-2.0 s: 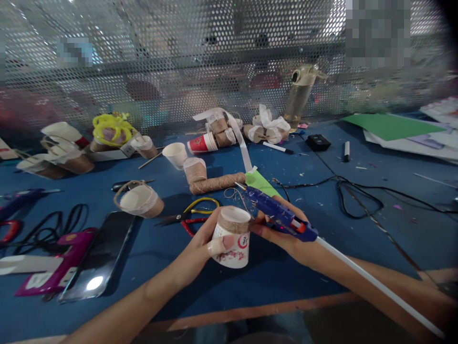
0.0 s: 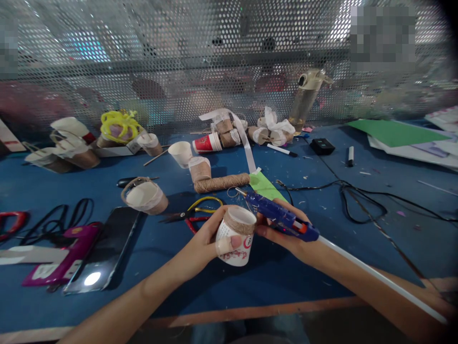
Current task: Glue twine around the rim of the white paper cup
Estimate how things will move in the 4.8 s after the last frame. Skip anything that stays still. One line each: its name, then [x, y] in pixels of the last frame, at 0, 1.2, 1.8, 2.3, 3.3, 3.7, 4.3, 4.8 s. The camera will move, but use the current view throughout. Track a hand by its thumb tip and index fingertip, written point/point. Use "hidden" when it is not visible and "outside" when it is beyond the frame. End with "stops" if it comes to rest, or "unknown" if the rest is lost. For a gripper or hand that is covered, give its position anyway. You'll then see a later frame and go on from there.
left hand: [241, 239]/[242, 215] [242, 237]/[242, 214] [242, 239]/[242, 214] [242, 239]/[242, 215] [241, 238]/[241, 213] [238, 233]/[240, 212] [241, 238]/[244, 214] [222, 230]/[240, 217]
right hand: [259, 232]/[264, 218] [259, 234]/[266, 228] [259, 234]/[266, 228] [260, 233]/[266, 229] [259, 233]/[263, 224] [260, 232]/[263, 221] [261, 230]/[265, 221] [261, 220]/[263, 214]

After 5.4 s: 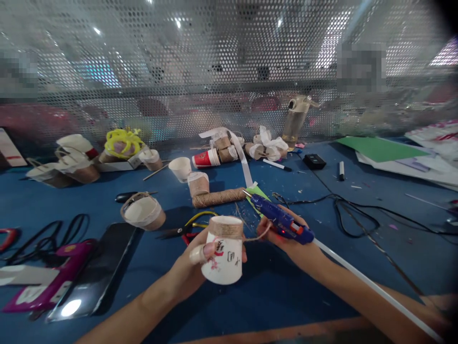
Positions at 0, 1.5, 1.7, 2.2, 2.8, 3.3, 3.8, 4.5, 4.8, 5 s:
left hand: [216, 246]/[237, 234] [217, 235]/[222, 210] [216, 233]/[220, 209] [216, 229]/[216, 210] [216, 225]/[215, 207] [220, 227]/[218, 208] [215, 223]/[218, 206] [218, 226]/[222, 210] [230, 235]/[228, 213] [231, 233]/[227, 210]
right hand: [262, 235]/[272, 223] [274, 253]/[289, 253] [273, 253]/[289, 253] [270, 257]/[284, 248] [272, 255]/[286, 247] [272, 258]/[286, 249] [272, 249]/[284, 244] [271, 243]/[284, 242] [256, 247]/[259, 223] [257, 246]/[265, 235]

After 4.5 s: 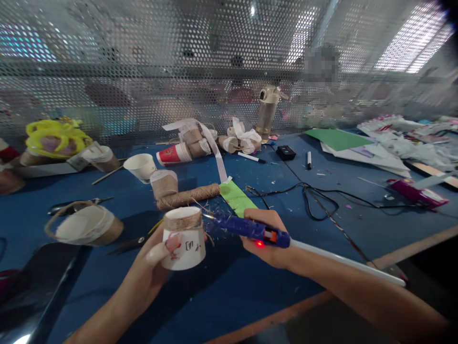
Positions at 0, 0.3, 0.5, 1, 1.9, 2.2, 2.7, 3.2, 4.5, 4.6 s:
left hand: [184, 232]/[192, 213] [198, 241]/[199, 214] [200, 238]/[198, 212] [203, 240]/[203, 217] unknown
right hand: [244, 241]/[256, 238] [227, 249]/[230, 222] [227, 248]/[235, 234] [230, 238]/[238, 232] [222, 249]/[226, 244] [220, 249]/[225, 243] [221, 248]/[227, 239] [223, 251]/[230, 246] [240, 239]/[249, 241] [241, 240]/[253, 244]

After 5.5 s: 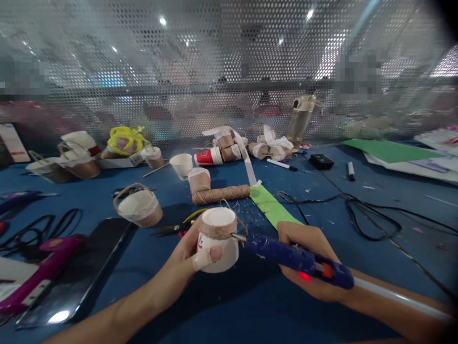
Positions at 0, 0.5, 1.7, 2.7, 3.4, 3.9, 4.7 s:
left hand: [222, 246]/[228, 218] [225, 244]/[231, 219] [220, 247]/[233, 228] [224, 254]/[237, 230] [227, 243]/[232, 220] [231, 242]/[234, 222] [235, 249]/[234, 223]
right hand: [281, 260]/[301, 260] [282, 261]/[302, 261] [288, 260]/[302, 262] [264, 242]/[263, 218] [246, 249]/[251, 227] [249, 257]/[257, 246] [250, 237]/[258, 237]

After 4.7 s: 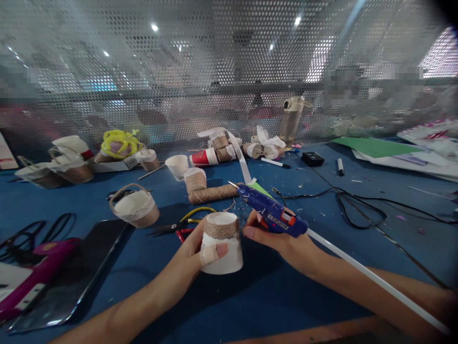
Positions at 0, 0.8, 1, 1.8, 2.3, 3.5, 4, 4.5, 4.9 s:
left hand: [230, 242]/[230, 219] [232, 254]/[231, 221] [232, 251]/[230, 221] [212, 243]/[221, 217] [208, 243]/[217, 212] [213, 240]/[215, 209] [218, 244]/[225, 216] [226, 237]/[227, 214] [228, 242]/[227, 215]
right hand: [245, 230]/[253, 230] [240, 237]/[250, 236] [242, 233]/[251, 229] [262, 240]/[272, 242] [270, 246]/[285, 245] [273, 246]/[287, 246] [255, 231]/[258, 216] [250, 239]/[260, 230] [253, 232]/[260, 231]

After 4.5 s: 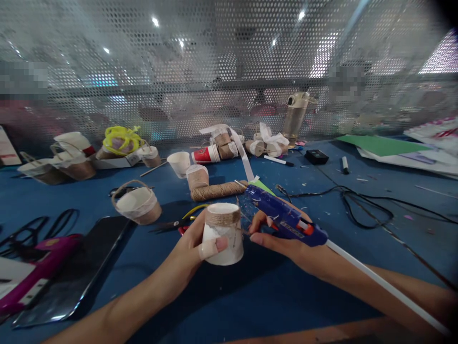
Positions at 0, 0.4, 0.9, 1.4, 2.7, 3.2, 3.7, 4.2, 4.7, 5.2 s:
roll of brown twine: [218, 190] [218, 190] [218, 190] [218, 190] [235, 186] stops
left hand: [230, 235]/[230, 211] [232, 240]/[230, 213] [231, 246]/[235, 219] [231, 250]/[236, 220] [219, 247]/[233, 219] [211, 236]/[223, 210] [201, 222]/[217, 196] [208, 230]/[211, 195] [210, 231]/[210, 195] [210, 239]/[212, 196]
right hand: [254, 238]/[265, 229] [257, 230]/[265, 229] [255, 228]/[259, 229] [253, 231]/[258, 232] [285, 221]/[297, 221] [269, 231]/[280, 231] [272, 245]/[290, 249] [277, 252]/[298, 251] stops

